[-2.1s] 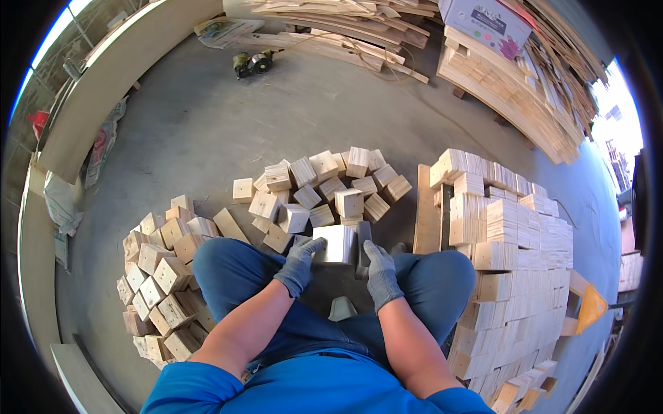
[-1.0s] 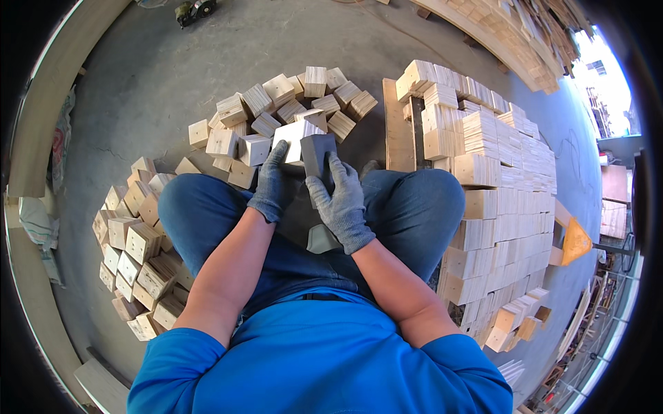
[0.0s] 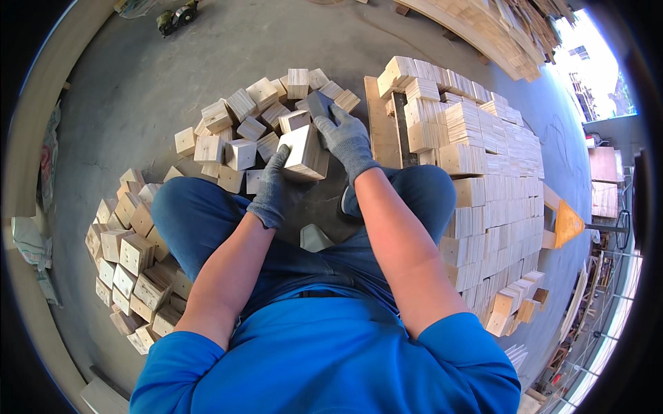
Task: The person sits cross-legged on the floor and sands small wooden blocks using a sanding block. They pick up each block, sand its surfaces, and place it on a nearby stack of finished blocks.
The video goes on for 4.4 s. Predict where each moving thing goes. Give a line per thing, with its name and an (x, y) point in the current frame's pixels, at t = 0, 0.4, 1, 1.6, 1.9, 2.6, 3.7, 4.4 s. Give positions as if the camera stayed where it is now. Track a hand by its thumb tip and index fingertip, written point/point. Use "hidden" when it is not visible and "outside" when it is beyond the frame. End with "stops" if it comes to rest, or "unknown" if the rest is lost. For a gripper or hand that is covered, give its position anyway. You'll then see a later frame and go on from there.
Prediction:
layered wooden block: (304, 151) (280, 138) (280, 138) (279, 140) (301, 152) (296, 152) (298, 150) (302, 155)
dark gray sanding block: (322, 114) (296, 157) (295, 162) (296, 162) (330, 118) (325, 129) (329, 117) (337, 118)
left hand: (283, 146)/(302, 147) (268, 144)/(290, 145) (262, 142)/(288, 140) (262, 144)/(290, 142) (280, 144)/(297, 145) stops
right hand: (315, 118)/(330, 107) (293, 178)/(308, 148) (292, 186)/(305, 155) (294, 185)/(308, 154) (323, 128)/(341, 114) (317, 144)/(337, 123) (322, 135)/(341, 116) (331, 130)/(350, 115)

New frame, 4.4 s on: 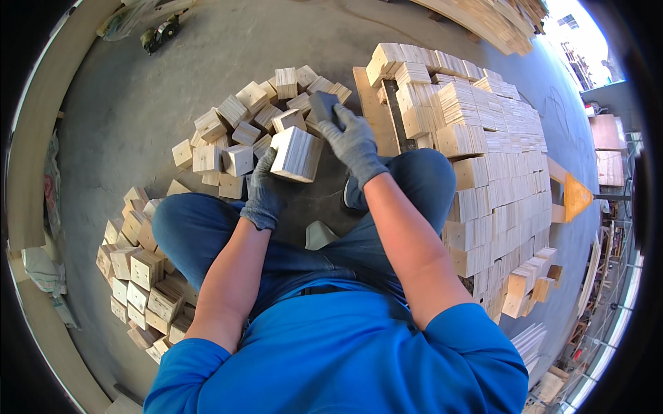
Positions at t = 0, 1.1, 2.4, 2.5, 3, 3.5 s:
dark gray sanding block: (326, 113) (311, 147) (317, 133) (318, 147) (316, 131) (318, 142)
left hand: (269, 146)/(290, 141) (274, 151)/(288, 149) (281, 151)/(292, 148) (275, 149)/(288, 148) (280, 151)/(292, 147) (272, 149)/(289, 145)
right hand: (321, 126)/(339, 108) (311, 153)/(319, 137) (316, 134)/(324, 126) (318, 152)/(326, 137) (317, 140)/(323, 132) (318, 149)/(328, 134)

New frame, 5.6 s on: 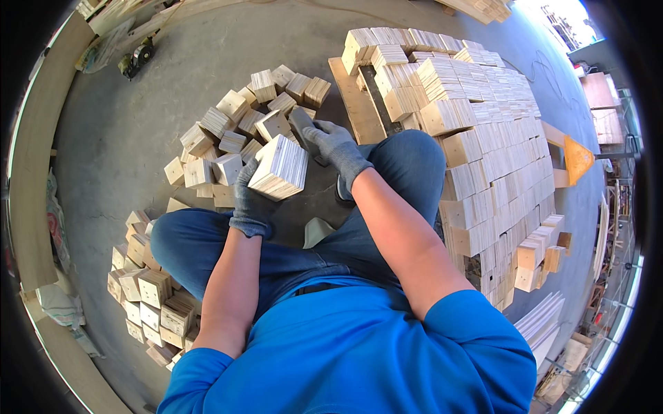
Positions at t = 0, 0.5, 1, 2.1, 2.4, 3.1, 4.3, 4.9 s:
layered wooden block: (279, 168) (270, 159) (280, 161) (254, 144) (247, 146) (253, 160) (270, 164) (277, 166)
dark gray sanding block: (307, 132) (311, 141) (305, 153) (291, 138) (286, 141) (287, 148) (303, 139) (297, 145)
left hand: (249, 159)/(272, 150) (253, 159)/(260, 150) (270, 160)/(254, 139) (255, 157)/(249, 139) (237, 154)/(241, 140) (228, 154)/(247, 150) (245, 153)/(262, 147) (260, 156)/(268, 153)
right hand: (302, 132)/(308, 126) (311, 135)/(310, 133) (305, 142)/(299, 143) (292, 142)/(296, 127) (286, 146)/(290, 129) (289, 159)/(294, 133) (299, 145)/(307, 128) (294, 142)/(299, 137)

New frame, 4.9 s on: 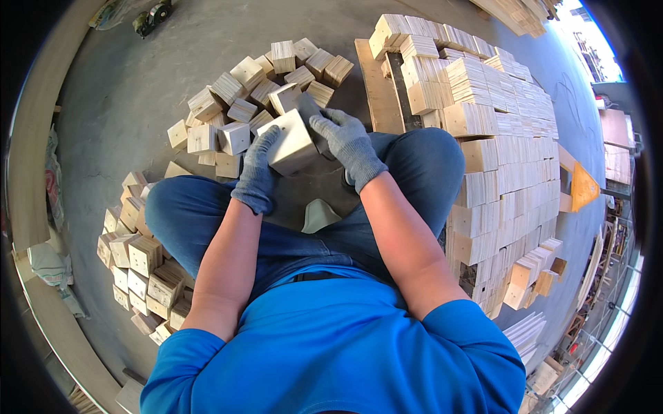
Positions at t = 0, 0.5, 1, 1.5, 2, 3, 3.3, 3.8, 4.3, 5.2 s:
layered wooden block: (288, 142) (277, 138) (279, 138) (287, 144) (290, 146) (274, 139) (274, 136) (283, 145) (274, 145) (292, 151)
dark gray sanding block: (314, 123) (313, 127) (310, 126) (308, 116) (309, 106) (303, 119) (324, 111) (301, 113) (295, 134) (325, 115)
left hand: (272, 129)/(280, 126) (260, 127)/(269, 124) (260, 125)/(273, 123) (265, 131)/(281, 127) (263, 131)/(285, 125) (246, 127)/(272, 118) (245, 127)/(271, 113) (255, 127)/(283, 120) (253, 128)/(281, 122) (266, 134)/(288, 130)
right hand: (311, 120)/(317, 114) (311, 127)/(318, 119) (311, 126)/(313, 117) (308, 123)/(315, 114) (307, 111)/(316, 99) (306, 131)/(318, 109) (320, 109)/(329, 101) (304, 124)/(314, 103) (301, 145)/(311, 120) (322, 113)/(326, 108)

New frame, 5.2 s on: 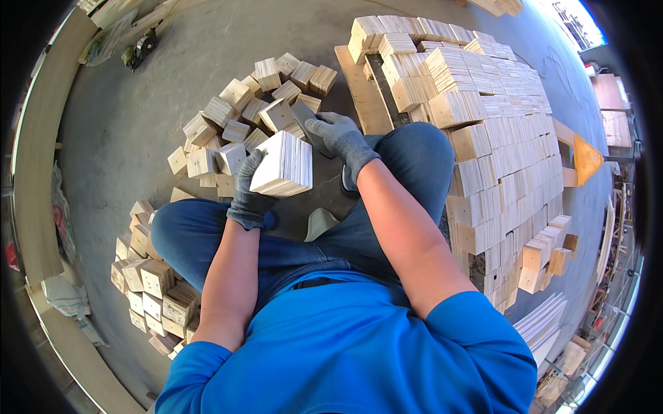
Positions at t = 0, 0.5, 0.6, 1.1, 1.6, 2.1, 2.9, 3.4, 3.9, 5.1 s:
layered wooden block: (283, 165) (272, 155) (279, 157) (288, 156) (287, 160) (280, 158) (285, 157) (279, 164) (278, 169) (281, 149)
dark gray sanding block: (310, 126) (314, 130) (319, 129) (318, 136) (291, 142) (289, 143) (296, 139) (269, 145) (269, 150) (310, 143)
left hand: (256, 152)/(277, 145) (266, 155)/(261, 137) (279, 160)/(258, 133) (295, 172)/(266, 134) (303, 177)/(277, 141) (301, 171)/(274, 138) (299, 176)/(268, 142) (299, 174)/(275, 143) (298, 171)/(275, 142) (278, 163)/(247, 133)
right hand: (306, 124)/(311, 120) (313, 126)/(319, 122) (315, 126)/(321, 120) (314, 135)/(321, 126) (293, 146)/(300, 129) (291, 147)/(298, 131) (295, 147)/(303, 131) (277, 157)/(284, 136) (277, 160)/(282, 135) (311, 125)/(304, 131)

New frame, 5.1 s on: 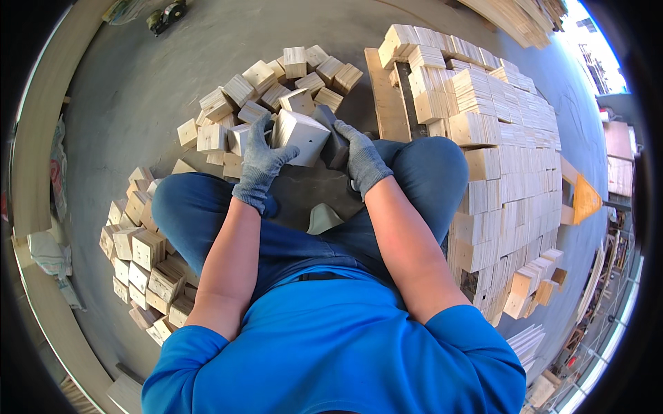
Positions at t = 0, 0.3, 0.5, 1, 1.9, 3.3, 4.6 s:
layered wooden block: (301, 138) (291, 131) (288, 132) (290, 131) (292, 149) (300, 140) (317, 118)
dark gray sanding block: (330, 137) (325, 141) (322, 144) (319, 158) (302, 137) (332, 143) (423, 87)
left hand: (296, 151)/(269, 116) (283, 133)/(256, 116) (280, 129)/(260, 116) (296, 138)/(267, 110) (314, 164)/(292, 132) (300, 147)/(286, 124) (306, 119)/(304, 110)
right hand: (336, 119)/(326, 123) (328, 127)/(321, 132) (324, 131)/(317, 136) (317, 133)/(308, 140) (305, 141)/(313, 123) (329, 129)/(328, 129) (442, 96)/(423, 80)

